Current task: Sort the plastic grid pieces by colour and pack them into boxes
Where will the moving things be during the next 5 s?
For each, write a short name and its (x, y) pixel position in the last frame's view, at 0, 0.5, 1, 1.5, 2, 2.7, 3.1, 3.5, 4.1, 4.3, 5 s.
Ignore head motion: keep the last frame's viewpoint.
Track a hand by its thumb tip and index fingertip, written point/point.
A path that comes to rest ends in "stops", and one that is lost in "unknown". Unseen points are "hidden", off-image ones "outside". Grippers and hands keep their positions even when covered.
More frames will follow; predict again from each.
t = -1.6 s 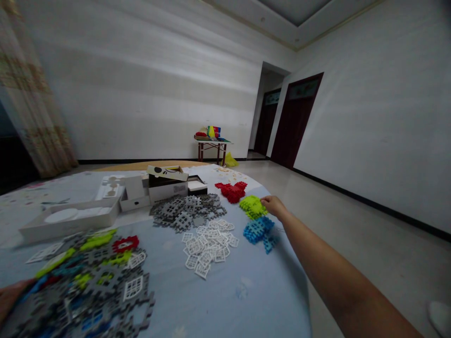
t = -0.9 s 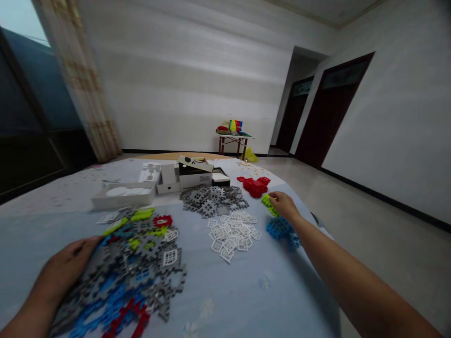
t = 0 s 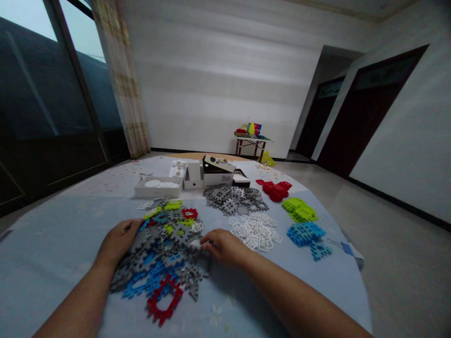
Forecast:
white window grid piece: (197, 244) (208, 236) (205, 228) (209, 226) (208, 225) (253, 240) hidden hidden hidden hidden hidden
white fan-shaped grid piece: (197, 227) (197, 227) (197, 227) (197, 227) (197, 227) (197, 227) (197, 225) (199, 223) (203, 192) hidden hidden
left hand: (142, 220)/(143, 222) (142, 220)/(143, 223) (141, 219)/(143, 222) (142, 219)/(144, 222) (142, 219)/(144, 221) (148, 214)/(146, 210) (204, 226)/(203, 224) (202, 222)/(201, 227) (204, 194)/(202, 194) (161, 199)/(157, 202) (162, 219)/(155, 204)
right hand: (204, 247)/(200, 246) (215, 229)/(214, 240) (212, 228)/(212, 230) (212, 227)/(209, 223) (209, 231)/(204, 222) (259, 233)/(253, 230) (265, 234)/(259, 234) (260, 241)/(254, 244) (253, 253)/(247, 257) (248, 262)/(241, 266) (245, 264)/(237, 267)

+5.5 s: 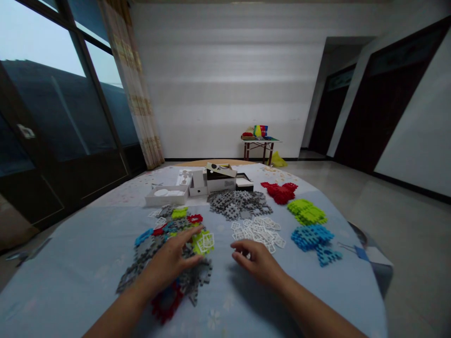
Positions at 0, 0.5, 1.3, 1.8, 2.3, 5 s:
lime green square piece: (203, 242) (214, 255) (215, 256) (217, 261) (213, 250) (298, 206)
small white lattice piece: (206, 241) (216, 253) (218, 256) (220, 260) (247, 231) hidden
left hand: (200, 255)/(202, 227) (211, 266)/(213, 238) (217, 271)/(217, 243) (218, 277)/(220, 248) (215, 259)/(210, 237) unknown
right hand: (234, 256)/(230, 249) (231, 244)/(232, 247) (218, 265)/(220, 253) (221, 265)/(220, 256) (248, 234)/(243, 234) (298, 194)/(293, 192)

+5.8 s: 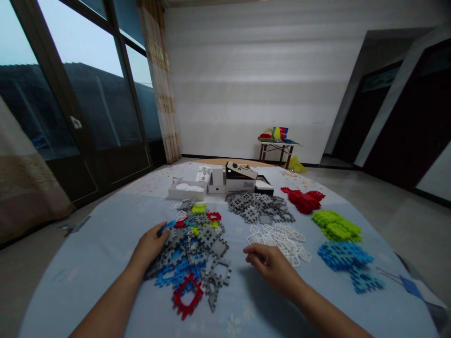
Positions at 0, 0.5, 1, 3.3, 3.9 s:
blue grid piece: (167, 227) (172, 228) (183, 223) (340, 249) hidden
left hand: (169, 228)/(168, 223) (177, 228)/(176, 228) (181, 226)/(177, 225) unknown
right hand: (251, 257)/(242, 253) (252, 266)/(240, 261) (255, 264)/(243, 258) (339, 228)/(332, 225) (217, 298)/(216, 269)

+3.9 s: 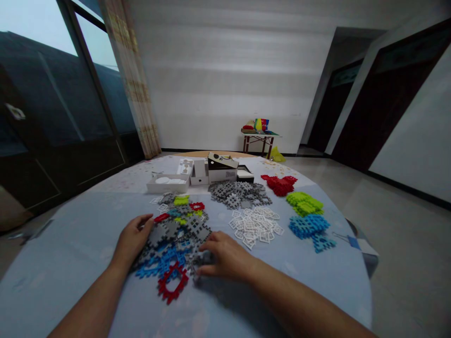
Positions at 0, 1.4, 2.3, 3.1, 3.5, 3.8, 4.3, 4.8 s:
grey open square frame: (203, 260) (204, 254) (234, 193) hidden hidden hidden hidden hidden
grey solid square piece: (203, 234) (203, 234) (203, 234) (206, 231) (210, 235) (213, 236) (218, 196) (222, 190)
right hand: (199, 277)/(198, 253) (212, 249)/(209, 239) (230, 196)/(232, 183) (209, 225)/(208, 228) (209, 237)/(211, 223) (216, 246)/(208, 226) (217, 204)/(215, 193) (195, 237)/(196, 216)

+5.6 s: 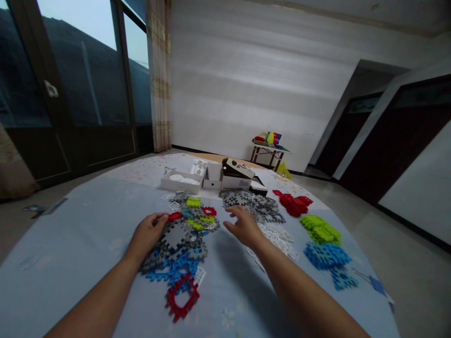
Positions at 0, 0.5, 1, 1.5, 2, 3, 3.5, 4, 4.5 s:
small grey grid piece: (198, 251) (199, 249) (218, 254) (233, 218) hidden hidden hidden hidden hidden
grey flat grid piece: hidden hidden (158, 253) (158, 253) (158, 253) (169, 235) (201, 207) (240, 191) hidden
left hand: (170, 215)/(170, 216) (169, 215)/(169, 216) (169, 215)/(169, 216) (168, 215)/(168, 216) (169, 216)/(169, 217) (178, 242)/(172, 226) (213, 208)/(204, 202) (243, 181)/(229, 180) (210, 263)/(216, 243)
right hand: (226, 222)/(224, 210) (206, 259)/(200, 253) (221, 260)/(221, 241) (234, 225)/(234, 210) (247, 228)/(244, 225) (234, 272)/(226, 270) (235, 276)/(227, 275) (237, 277)/(227, 274) (239, 277)/(231, 277)

